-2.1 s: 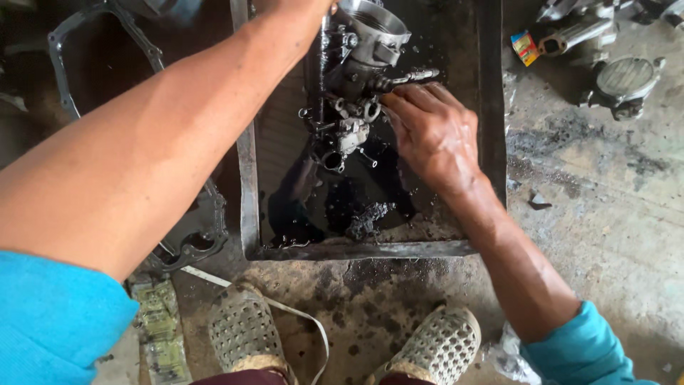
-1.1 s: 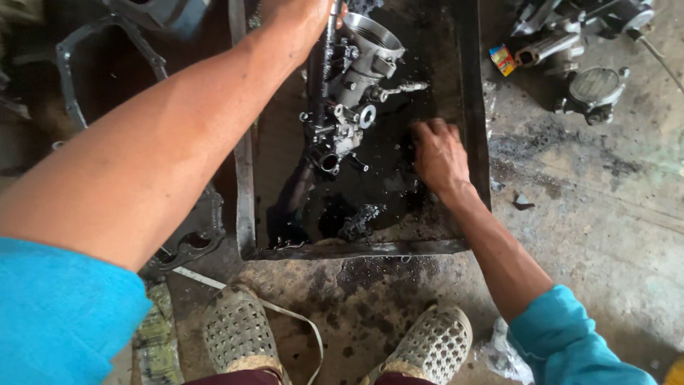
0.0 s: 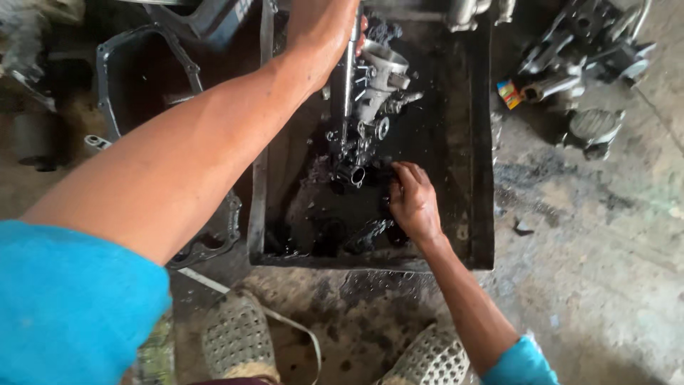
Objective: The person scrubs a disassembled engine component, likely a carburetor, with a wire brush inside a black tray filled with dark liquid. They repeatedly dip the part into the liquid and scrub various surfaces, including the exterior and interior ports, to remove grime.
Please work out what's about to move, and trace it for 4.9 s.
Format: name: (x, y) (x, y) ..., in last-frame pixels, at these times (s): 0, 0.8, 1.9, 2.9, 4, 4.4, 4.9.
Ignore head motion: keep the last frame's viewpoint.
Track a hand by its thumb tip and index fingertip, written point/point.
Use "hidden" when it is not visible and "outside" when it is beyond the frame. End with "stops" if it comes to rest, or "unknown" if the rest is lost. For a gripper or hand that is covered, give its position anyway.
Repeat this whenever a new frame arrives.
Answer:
metal engine housing with yellow-capped tube: (366, 94) (375, 86) (384, 89) (402, 111) (383, 79) (415, 75) (406, 75)
dark steel wool scrubber: (389, 176) (424, 144) (406, 98) (422, 165) (409, 111) (444, 142) (479, 121)
left hand: outside/(361, 12) outside outside (445, 81)/(416, 52) outside/(396, 9) outside/(459, 6) outside
right hand: (396, 181)/(391, 161) (423, 168)/(421, 142) (397, 107)/(401, 87) (422, 175)/(420, 167) (409, 125)/(411, 104) (451, 146)/(455, 135) (469, 131)/(472, 108)

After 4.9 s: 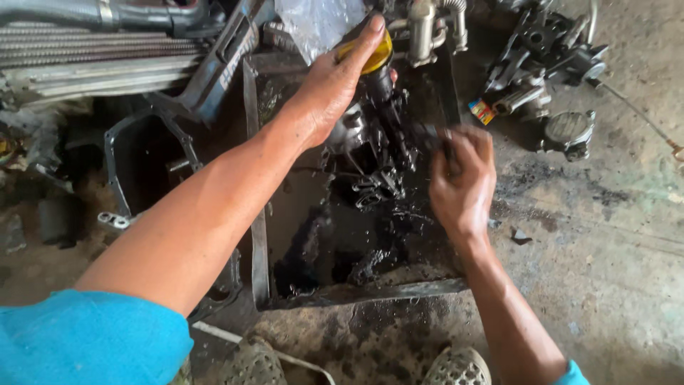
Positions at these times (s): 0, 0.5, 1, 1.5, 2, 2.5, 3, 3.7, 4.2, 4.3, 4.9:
metal engine housing with yellow-capped tube: (372, 120) (368, 133) (369, 135) (391, 125) (363, 121) (362, 123) (363, 114) stops
dark steel wool scrubber: (447, 148) (420, 120) (391, 90) (447, 71) (458, 140) (420, 195) (388, 183) (376, 173) (431, 180) (416, 173) (371, 158)
left hand: (376, 33)/(389, 48) (377, 19)/(393, 49) (378, 46)/(389, 51) (390, 97)/(364, 93) (355, 132)/(337, 112) (347, 127)/(334, 78) (383, 130)/(354, 88) (372, 137)/(344, 104) (376, 130)/(345, 91) (376, 130)/(345, 84) (376, 113)/(336, 79)
right hand: (439, 157)/(438, 137) (367, 97)/(417, 38) (380, 110)/(389, 66) (437, 78)/(425, 84) (448, 141)/(456, 129) (421, 197)/(419, 176) (389, 195)/(389, 169) (374, 183)/(379, 165) (431, 195)/(431, 173) (425, 193)/(420, 166) (372, 177)/(377, 158)

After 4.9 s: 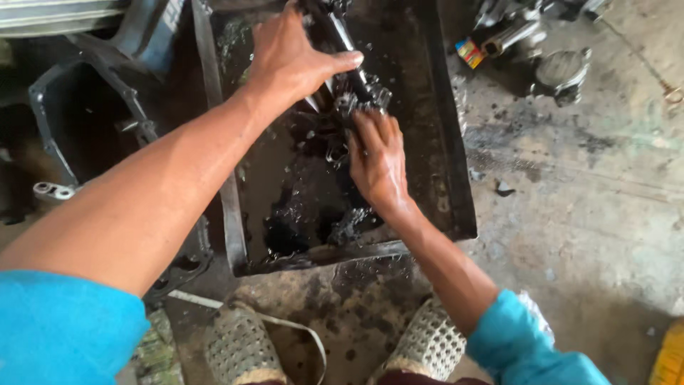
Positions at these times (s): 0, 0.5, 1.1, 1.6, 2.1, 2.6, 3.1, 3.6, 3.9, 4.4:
metal engine housing with yellow-capped tube: (340, 70) (348, 63) (350, 72) (348, 80) (381, 82) (375, 92) (368, 57) (393, 51) (380, 66) (374, 90)
dark steel wool scrubber: (355, 118) (373, 133) (413, 166) (388, 121) (410, 128) (411, 106) (396, 113) (415, 73) (405, 104) (397, 101)
left hand: (359, 65)/(311, 23) (368, 77)/(323, 34) (366, 75)/(337, 48) (373, 64)/(333, 68) (400, 108)/(379, 45) (404, 89)/(385, 60) (408, 77)/(380, 45) (429, 37)/(375, 46) (404, 59)/(409, 21) (396, 47)/(365, 68)
right hand: (357, 139)/(361, 117) (376, 141)/(374, 127) (416, 164)/(413, 147) (396, 124)/(401, 103) (399, 125)/(403, 112) (395, 114)/(409, 93) (388, 113)/(398, 101) (405, 85)/(412, 78) (392, 101)/(400, 92) (387, 102)/(395, 95)

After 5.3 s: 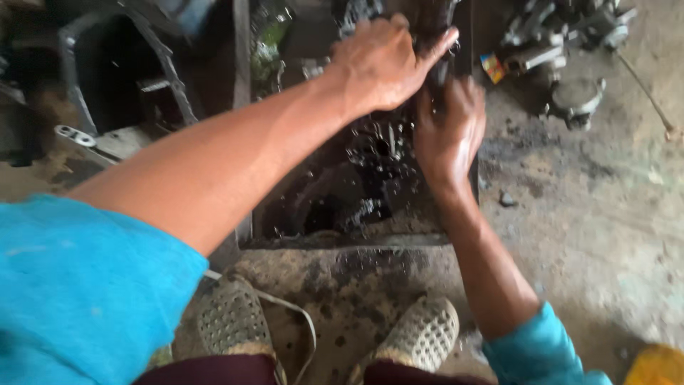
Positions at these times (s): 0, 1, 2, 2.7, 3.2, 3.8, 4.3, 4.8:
metal engine housing with yellow-capped tube: (415, 75) (405, 74) (418, 74) (389, 84) (375, 91) (373, 88) stops
dark steel wool scrubber: (439, 96) (430, 101) (446, 98) (393, 158) (409, 141) (388, 127) (393, 130) (449, 135)
left hand: (442, 51)/(398, 51) (449, 48)/(388, 53) (461, 61)/(402, 55) (432, 32)/(413, 2) (405, 81)/(374, 15) (398, 77)/(356, 40) (396, 72)/(364, 9) (392, 75)/outside
right hand: (425, 96)/(444, 96) (416, 108)/(438, 99) (428, 103)/(444, 109) (388, 175)/(389, 154) (403, 162)/(411, 143) (384, 136)/(383, 120) (384, 147)/(377, 124) (449, 138)/(448, 124)

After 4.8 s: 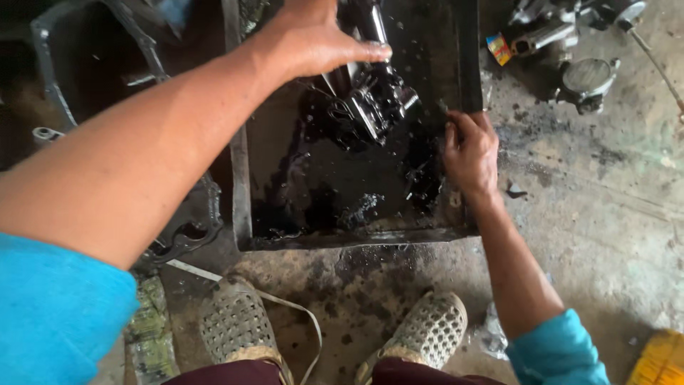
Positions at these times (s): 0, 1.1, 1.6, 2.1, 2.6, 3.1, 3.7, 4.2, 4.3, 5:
dark steel wool scrubber: (449, 124) (384, 111) (385, 109) (382, 114) (396, 113) (389, 122) (380, 115) (385, 118) (385, 116) (392, 114)
left hand: (384, 61)/outside (387, 52)/outside (388, 45)/outside unknown
right hand: (448, 128)/(448, 113) (378, 116)/(384, 116) (380, 111)/(385, 112) (376, 117)/(385, 121) (383, 111)/(392, 115) (378, 121)/(392, 126) (370, 118)/(383, 134) (373, 117)/(380, 123) (375, 113)/(383, 120) (386, 127)/(382, 109)

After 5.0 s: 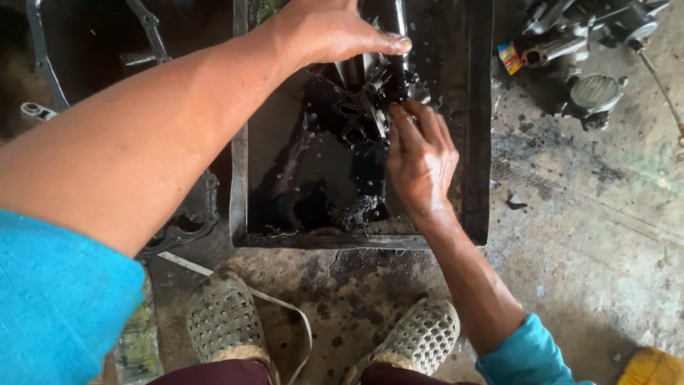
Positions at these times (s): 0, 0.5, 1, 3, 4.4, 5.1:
metal engine housing with yellow-capped tube: (376, 66) (380, 61) (387, 62) (379, 71) (378, 58) (392, 62)
dark steel wool scrubber: (406, 111) (405, 108) (413, 115) (429, 108) (397, 105) (412, 106)
left hand: (402, 50)/(361, 19) (405, 43)/(361, 26) (403, 43)/(352, 32) (407, 51)/outside (417, 34)/(371, 32) (421, 40)/(380, 8)
right hand: (398, 124)/(396, 105) (395, 117)/(396, 106) (400, 109)/(403, 106) (412, 95)/(424, 119) (385, 100)/(395, 105) (393, 105)/(400, 107)

